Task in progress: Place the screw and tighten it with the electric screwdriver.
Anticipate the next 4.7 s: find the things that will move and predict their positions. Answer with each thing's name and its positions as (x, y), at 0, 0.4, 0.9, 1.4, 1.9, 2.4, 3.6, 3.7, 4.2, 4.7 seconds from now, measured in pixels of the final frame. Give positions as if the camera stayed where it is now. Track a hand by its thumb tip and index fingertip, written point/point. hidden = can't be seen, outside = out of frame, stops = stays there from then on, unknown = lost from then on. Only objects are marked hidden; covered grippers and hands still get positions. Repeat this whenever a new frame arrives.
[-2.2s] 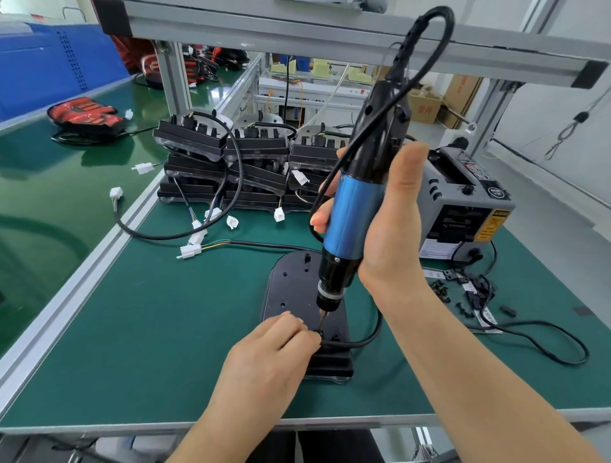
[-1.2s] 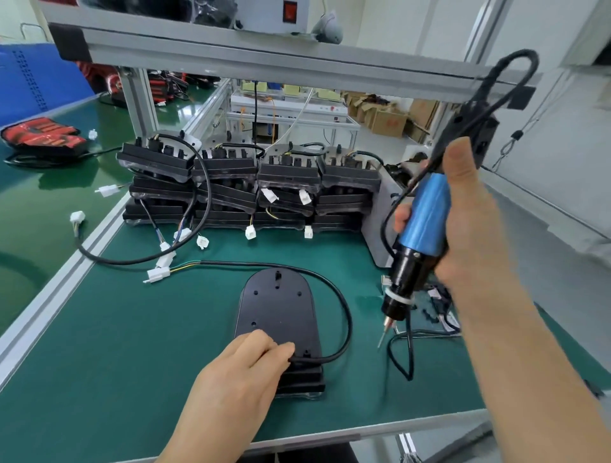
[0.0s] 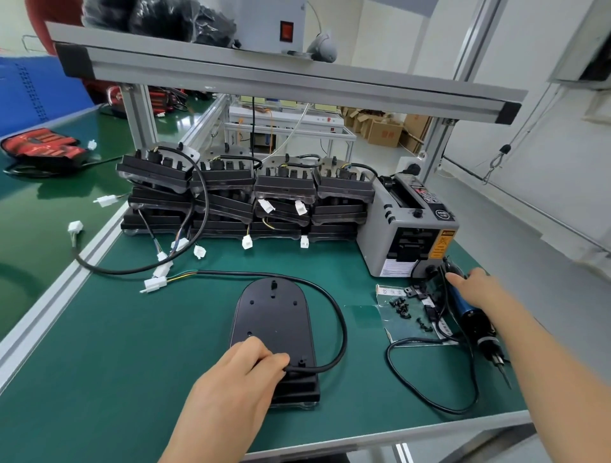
left hand: (281, 360)/(286, 358) (282, 361)/(285, 356) (281, 362)/(288, 356) (281, 365)/(286, 359) (278, 369)/(284, 362) (280, 373)/(288, 361) (240, 346)/(242, 321) (239, 349)/(245, 335) (225, 380)/(246, 349) (225, 380)/(246, 344)
right hand: (447, 271)/(475, 276) (450, 278)/(474, 273) (419, 250)/(420, 257) (416, 244)/(415, 248) (416, 245)/(418, 248) (342, 265)/(345, 273) (247, 326)/(257, 330) (247, 325)/(257, 329) (244, 326)/(257, 327) (262, 308)/(260, 313)

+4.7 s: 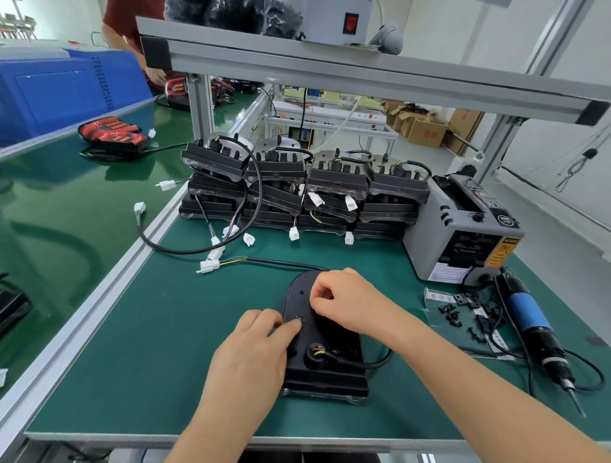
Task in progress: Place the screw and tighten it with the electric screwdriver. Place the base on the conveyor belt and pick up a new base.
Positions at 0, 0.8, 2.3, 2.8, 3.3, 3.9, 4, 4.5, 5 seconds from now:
black plastic base with cable: (323, 334) (325, 336) (324, 338) (155, 274) (18, 229) (1, 244) (5, 245) (63, 254) (63, 254)
left hand: (275, 364)/(297, 332) (259, 332)/(296, 294) (299, 334)/(302, 338) (168, 292)/(152, 296) (51, 233)/(23, 260) (36, 253)/outside (33, 255)/outside (112, 241)/(45, 239) (243, 231)/(220, 205)
right hand: (313, 299)/(310, 303) (348, 295)/(341, 296) (352, 332)/(363, 355) (208, 250)/(212, 236) (96, 249)/(94, 226) (66, 273)/(61, 264) (82, 273)/(80, 270) (327, 190)/(344, 143) (346, 189)/(343, 146)

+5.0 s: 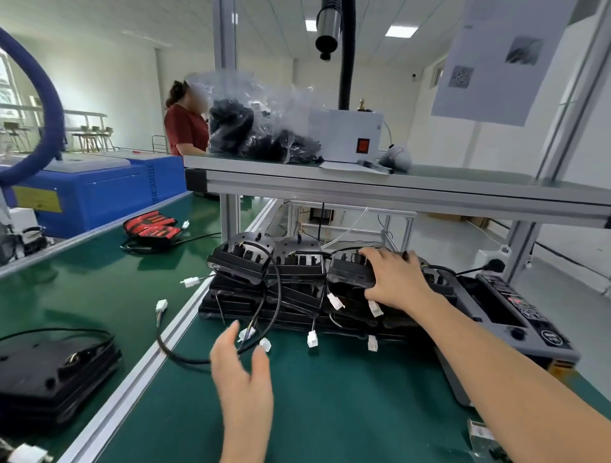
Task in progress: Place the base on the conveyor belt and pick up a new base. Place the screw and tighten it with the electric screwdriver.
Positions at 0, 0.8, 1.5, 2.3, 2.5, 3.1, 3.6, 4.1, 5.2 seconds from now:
black plastic base with cable: (363, 270) (334, 421) outside outside outside outside outside outside outside
left hand: (258, 347)/(237, 319) (316, 408)/(319, 408) outside/(295, 447) outside outside outside outside outside outside
right hand: (365, 294)/(360, 249) outside/(355, 410) outside outside outside outside outside outside outside

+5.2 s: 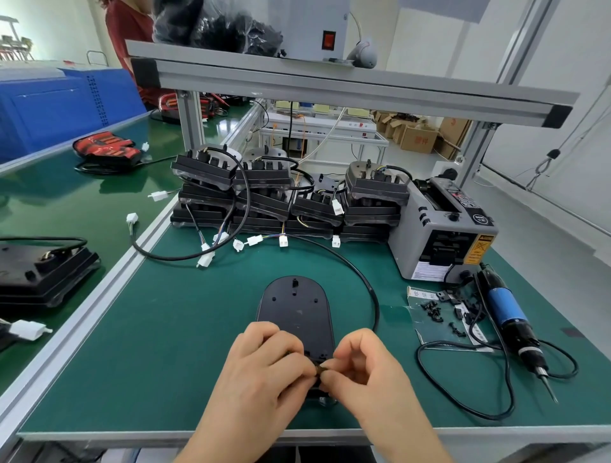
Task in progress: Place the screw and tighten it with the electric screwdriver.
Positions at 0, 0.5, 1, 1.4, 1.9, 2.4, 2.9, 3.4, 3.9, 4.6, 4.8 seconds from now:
small black cable clamp: (319, 369) (318, 363) (312, 358) (312, 356) (315, 346) (315, 349) hidden hidden hidden hidden hidden
left hand: (313, 363)/(308, 373) (304, 369)/(307, 371) (298, 359)/(304, 355) (299, 356)/(303, 348) (310, 332)/(311, 349) (313, 342)/(307, 350) (310, 336)/(301, 352) (310, 334)/(302, 351) (310, 335)/(302, 352) (308, 332)/(300, 351) (306, 330)/(297, 351)
right hand: (321, 382)/(333, 364) (317, 367)/(327, 364) (311, 354)/(321, 349) (305, 356)/(310, 344) (312, 360)/(325, 359) (306, 358)/(311, 354) (371, 322)/(370, 324) (441, 313)/(462, 326) (451, 299)/(450, 310) (315, 343)/(318, 349) (316, 341)/(319, 348)

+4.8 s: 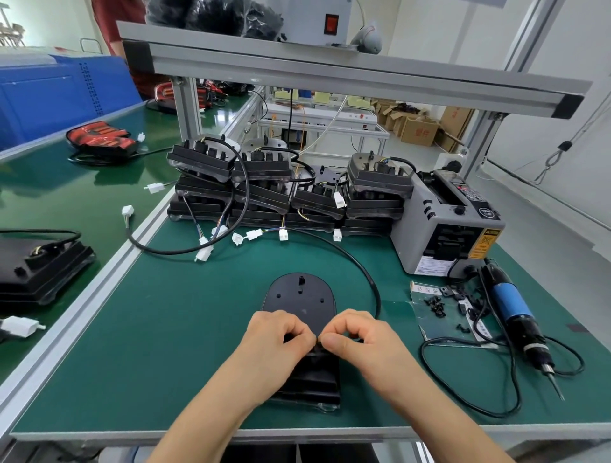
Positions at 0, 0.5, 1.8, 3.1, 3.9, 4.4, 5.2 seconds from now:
blue and black electric screwdriver: (512, 303) (512, 303) (512, 303) (512, 303) (512, 303) (521, 318) (541, 285)
small black screw: (318, 339) (312, 337) (301, 354) (304, 361) hidden hidden hidden
left hand: (309, 327)/(299, 349) (307, 329)/(307, 348) (300, 368)/(295, 359) (291, 370)/(308, 372) (297, 375)/(304, 377) (305, 373)/(308, 377) (302, 377)/(308, 380)
right hand: (319, 339)/(322, 346) (308, 339)/(311, 337) (298, 343)/(300, 350) (303, 354)/(305, 354) (310, 325)/(312, 332) (503, 293)/(508, 284) (522, 273)/(522, 277)

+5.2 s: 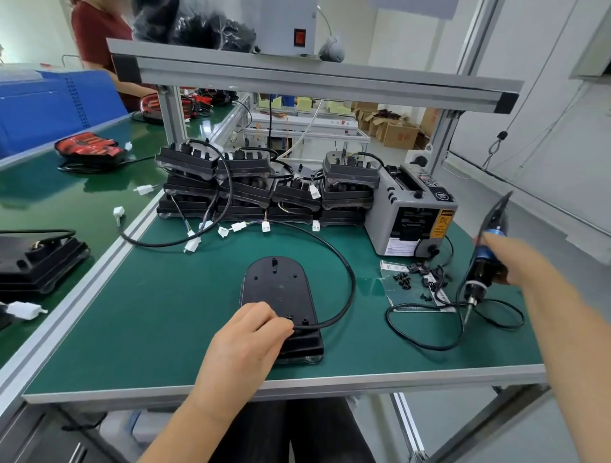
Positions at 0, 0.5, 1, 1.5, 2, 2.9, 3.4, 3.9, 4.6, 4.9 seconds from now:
blue and black electric screwdriver: (488, 254) (421, 199) (327, 203) (318, 207) (325, 177) (339, 203) (328, 206) (316, 207) (294, 213) (295, 214)
left hand: (280, 335)/(284, 335) (281, 335)/(284, 336) (280, 336)/(284, 335) (279, 337)/(284, 332) (278, 338)/(283, 333) (276, 341)/(284, 333) (277, 341)/(284, 332) (279, 340)/(286, 331) (273, 343)/(282, 332) (272, 345)/(282, 335)
right hand: (473, 245)/(474, 250) (421, 160)/(411, 175) (320, 172)/(317, 179) (310, 175)/(306, 183) (296, 184)/(311, 167) (327, 183)/(330, 173) (326, 174)/(314, 170) (308, 177)/(295, 175) (281, 186)/(281, 199) (282, 187)/(272, 186)

